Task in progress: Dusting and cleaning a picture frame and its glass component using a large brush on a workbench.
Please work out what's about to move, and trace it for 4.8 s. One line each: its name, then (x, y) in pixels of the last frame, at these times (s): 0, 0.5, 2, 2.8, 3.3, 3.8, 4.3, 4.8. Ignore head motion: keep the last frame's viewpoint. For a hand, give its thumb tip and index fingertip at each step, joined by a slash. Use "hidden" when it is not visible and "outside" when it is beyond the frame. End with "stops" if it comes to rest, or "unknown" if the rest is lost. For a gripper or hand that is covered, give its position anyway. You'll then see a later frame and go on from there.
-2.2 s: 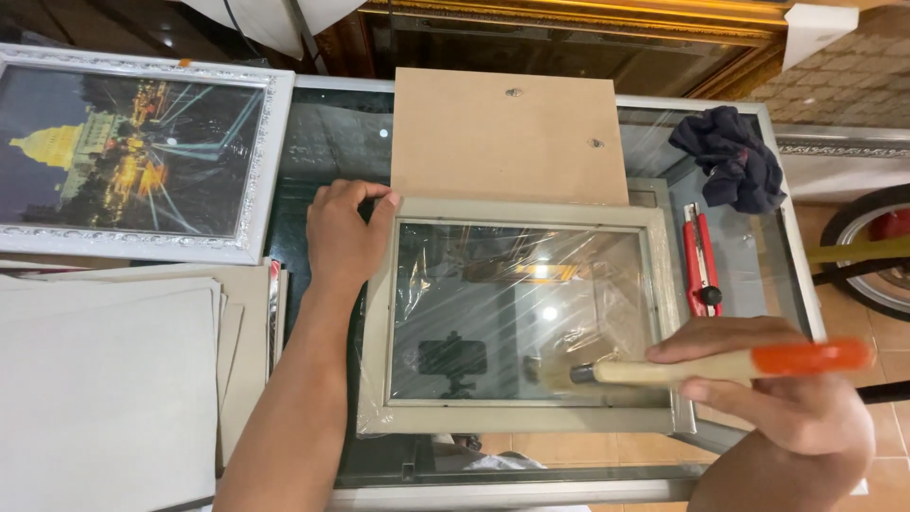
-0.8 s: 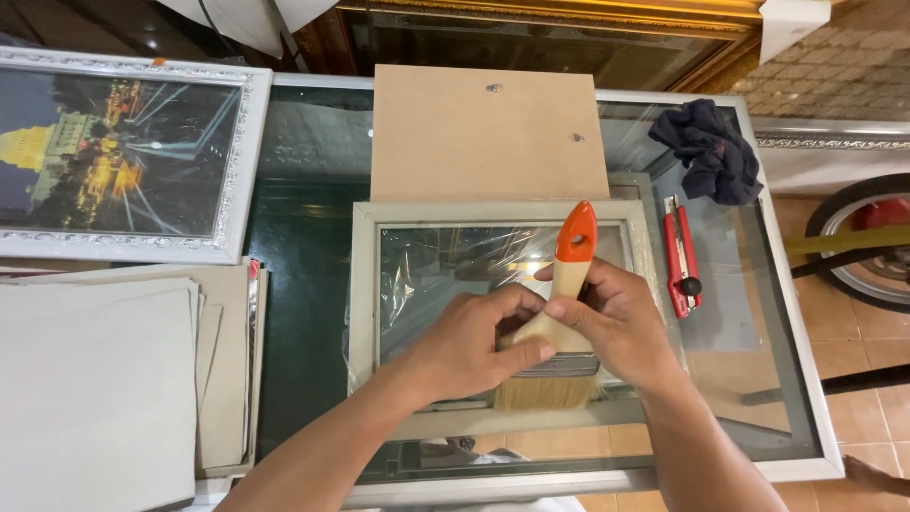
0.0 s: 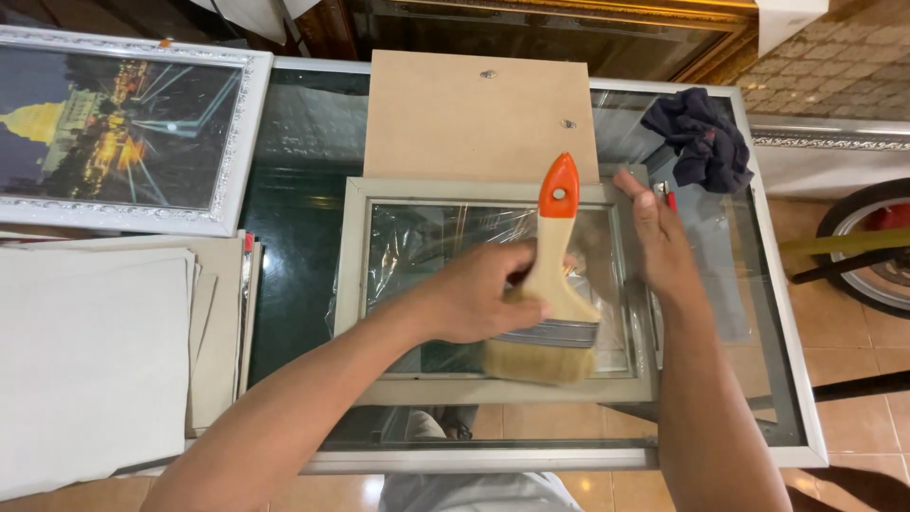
wide paintbrush with orange-tipped wooden handle: (549, 284) (596, 150) (318, 205) (318, 257) (486, 300) (517, 275) (394, 117) (466, 189)
left hand: (547, 316)/(546, 286) (599, 181)/(587, 160) (338, 228)/(354, 196) (336, 267)/(356, 235) (490, 300)/(496, 248) (344, 169)/(339, 158) (329, 162)/(334, 151) (367, 181)/(367, 182)
right hand: (647, 195)/(619, 175) (680, 196)/(648, 164) (636, 199)/(633, 169) (644, 202)/(642, 171) (509, 355)/(500, 332) (494, 285)/(497, 281) (384, 136)/(383, 106) (451, 215)/(467, 206)

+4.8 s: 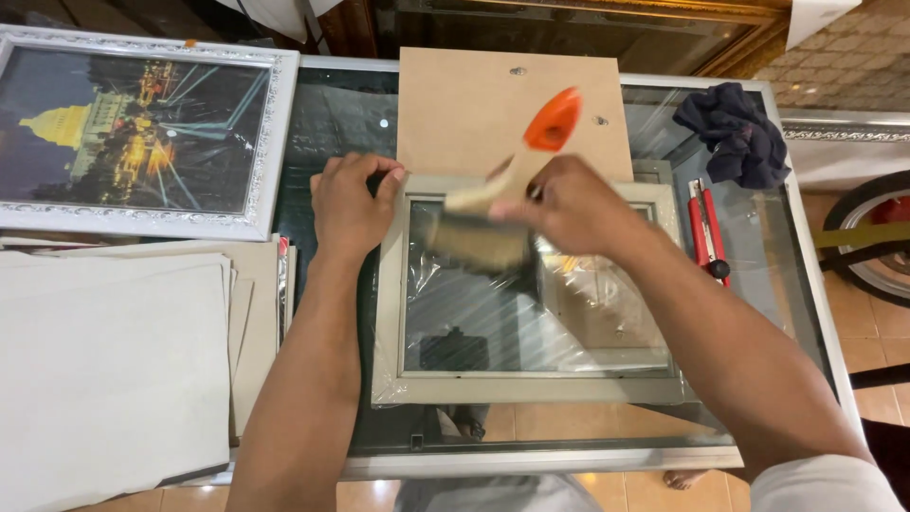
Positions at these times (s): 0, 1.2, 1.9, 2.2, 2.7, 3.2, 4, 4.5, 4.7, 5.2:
wide paintbrush with orange-tipped wooden handle: (508, 185) (540, 280) (584, 298) (631, 140) (680, 134) (717, 157) (622, 198) (609, 281) (532, 315) (761, 212)
right hand: (496, 211)/(506, 202) (541, 294)/(527, 272) (589, 327)/(570, 305) (606, 156)/(610, 125) (653, 155)/(654, 126) (718, 177)/(720, 164) (604, 206)/(593, 188) (578, 291)/(571, 260) (518, 325)/(498, 305) (792, 206)/(777, 186)

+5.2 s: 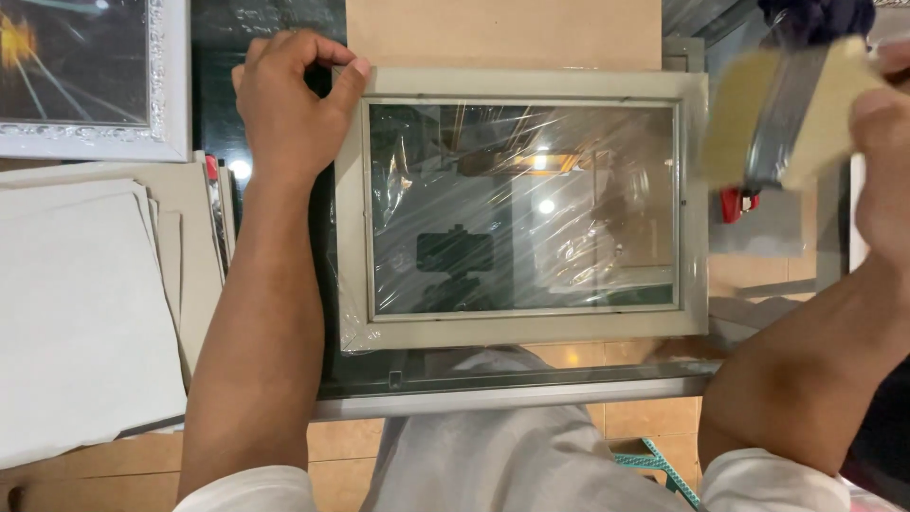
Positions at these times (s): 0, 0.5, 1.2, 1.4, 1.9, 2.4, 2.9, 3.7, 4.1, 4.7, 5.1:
wide paintbrush with orange-tipped wooden handle: (839, 111) (760, 288) (606, 221) (632, 317) (427, 151) (610, 219) (478, 158) (533, 236) (824, 228) (667, 282) (700, 208)
left hand: (361, 68)/(350, 69) (371, 69)/(357, 68) (361, 68)/(355, 64) (353, 67)/(350, 59) (318, 54)/(330, 39) (374, 78)/(342, 65) (353, 76)/(350, 65) (352, 80)/(351, 67) (379, 84)/(357, 57) stops
right hand: (885, 103)/(873, 72) (719, 318)/(677, 274) (582, 238)/(574, 182) (603, 351)/(562, 312) (414, 164)/(383, 130) (575, 236)/(561, 178) (450, 173)/(437, 117) (506, 252)/(495, 204) (803, 235)/(829, 174) (648, 314)/(626, 253) (649, 221)/(648, 167)

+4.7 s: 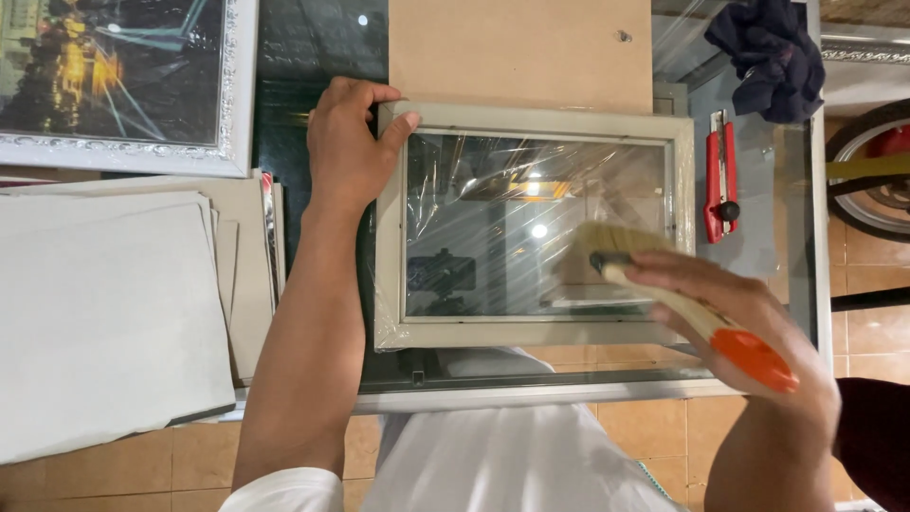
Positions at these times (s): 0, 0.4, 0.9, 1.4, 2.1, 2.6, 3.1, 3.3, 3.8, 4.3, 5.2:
wide paintbrush with orange-tipped wooden handle: (668, 296) (698, 233) (618, 377) (574, 126) (472, 126) (453, 395) (574, 141) (750, 158) (544, 190) (781, 166) (487, 284)
left hand: (410, 121)/(395, 102) (410, 123)/(398, 101) (409, 124)/(397, 103) (409, 123)/(397, 105) (369, 105)/(370, 78) (372, 96)/(370, 83) (403, 102)/(388, 92) (410, 110)/(397, 105) (409, 107)/(398, 102) (410, 108)/(397, 103) (405, 117)/(397, 104)
right hand: (652, 324)/(634, 270) (655, 242)/(655, 198) (589, 413)/(561, 368) (557, 141)/(547, 93) (462, 141)/(429, 110) (453, 412)/(416, 381) (548, 151)/(541, 109) (724, 162)/(722, 129) (507, 204)/(511, 151) (750, 172)/(752, 145) (491, 316)/(470, 288)

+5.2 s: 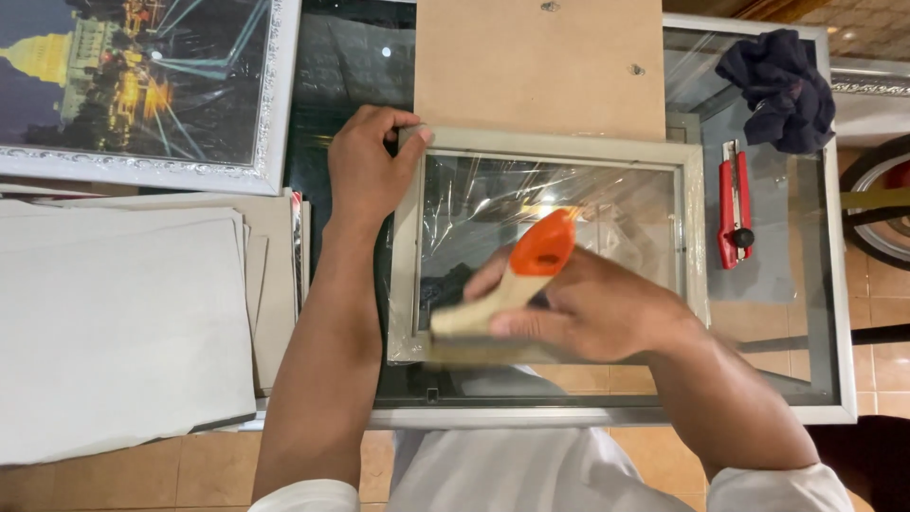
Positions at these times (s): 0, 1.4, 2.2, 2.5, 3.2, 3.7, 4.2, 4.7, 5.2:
wide paintbrush with orange-tipped wooden handle: (498, 296) (481, 281) (795, 162) (656, 309) (574, 265) (721, 223) (718, 316) (570, 306) (814, 323)
right hand: (502, 326)/(481, 300) (482, 299)/(479, 292) (783, 152)/(787, 135) (661, 339)/(627, 314) (566, 288)/(556, 257) (687, 229)/(697, 194) (708, 331)/(696, 302) (542, 311)/(557, 286) (824, 317)/(834, 297)

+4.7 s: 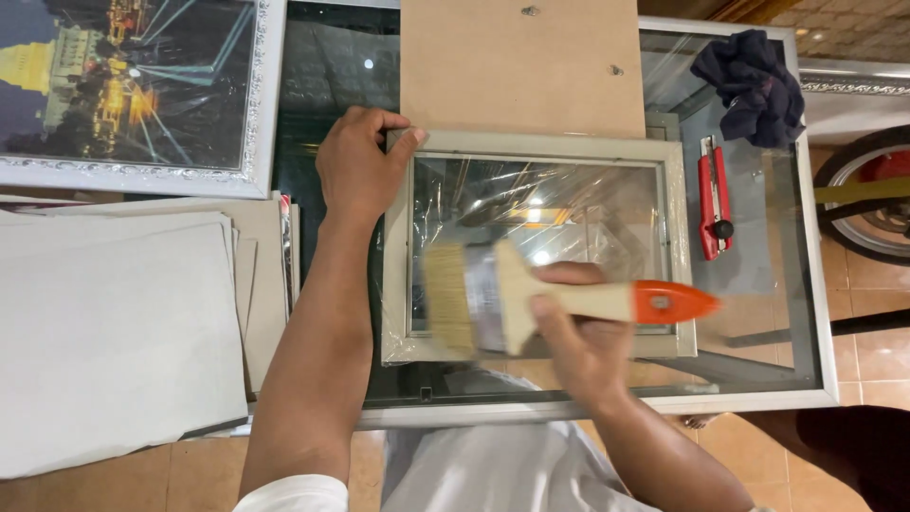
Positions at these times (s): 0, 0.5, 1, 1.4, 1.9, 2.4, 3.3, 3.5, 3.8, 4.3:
wide paintbrush with orange-tipped wooden handle: (557, 300) (792, 311) (743, 233) (691, 257) (712, 337) (620, 300) (536, 325) (453, 166) (457, 396) (549, 290)
left hand: (416, 137)/(404, 132) (416, 138)/(405, 132) (417, 141)/(406, 135) (416, 138)/(403, 134) (413, 136)/(401, 133) (412, 137)/(402, 134) (383, 121)/(379, 100) (361, 113)/(368, 94) (401, 124)/(376, 99) (411, 133)/(390, 110)
right hand: (530, 306)/(544, 281) (801, 304)/(810, 284) (737, 245)/(733, 203) (685, 284)/(683, 252) (678, 355)/(660, 329) (603, 311)/(583, 269) (526, 361)/(489, 336) (447, 188)/(426, 143) (484, 407)/(421, 364) (523, 297)/(518, 274)

